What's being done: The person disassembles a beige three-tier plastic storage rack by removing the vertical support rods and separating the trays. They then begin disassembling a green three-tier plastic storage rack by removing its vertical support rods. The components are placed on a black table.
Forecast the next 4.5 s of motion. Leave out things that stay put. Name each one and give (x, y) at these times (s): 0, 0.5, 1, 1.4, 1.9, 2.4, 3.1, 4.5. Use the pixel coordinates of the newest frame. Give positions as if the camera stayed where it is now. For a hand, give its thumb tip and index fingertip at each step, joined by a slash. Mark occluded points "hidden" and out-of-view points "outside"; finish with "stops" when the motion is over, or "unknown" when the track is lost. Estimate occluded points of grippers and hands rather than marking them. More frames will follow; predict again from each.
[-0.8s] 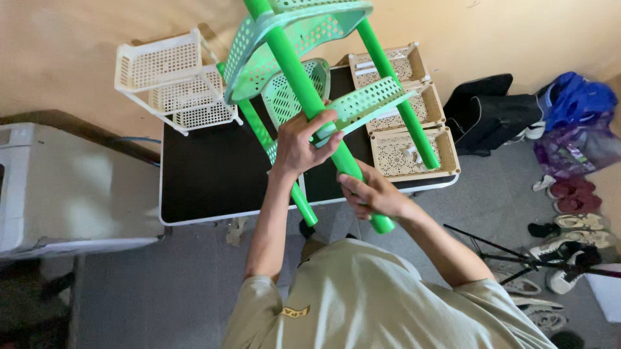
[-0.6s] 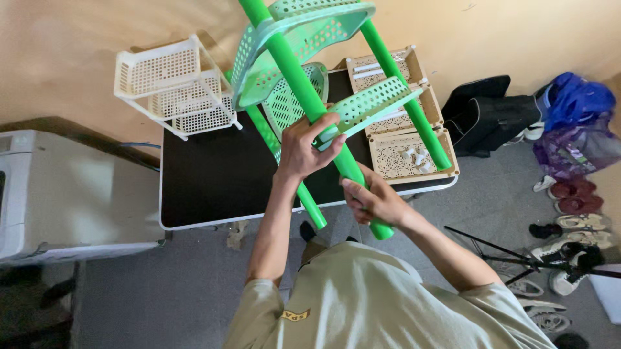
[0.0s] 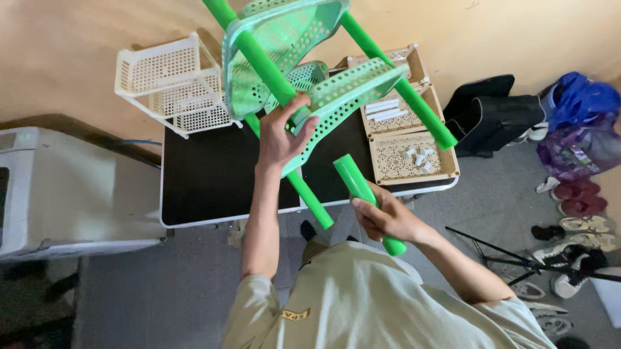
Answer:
green plastic tiered rack: (309, 87) (290, 121) (255, 150) (259, 141) (300, 118) (320, 79) (299, 85) (308, 77)
green plastic support rod: (369, 205) (443, 125) (326, 110) (291, 98) stops
left hand: (317, 117)/(308, 100) (292, 169)/(282, 154) (277, 202)/(264, 193) (274, 199)/(264, 187) (264, 185)/(261, 162) (347, 152)/(313, 99) (324, 144)/(314, 119) (312, 130)/(305, 110)
right hand: (358, 202)/(352, 198) (452, 123)/(431, 109) (317, 106)/(318, 108) (327, 104)/(326, 134) (388, 135)/(376, 137) (339, 179)/(344, 157) (333, 178)/(328, 170) (336, 167)/(332, 161)

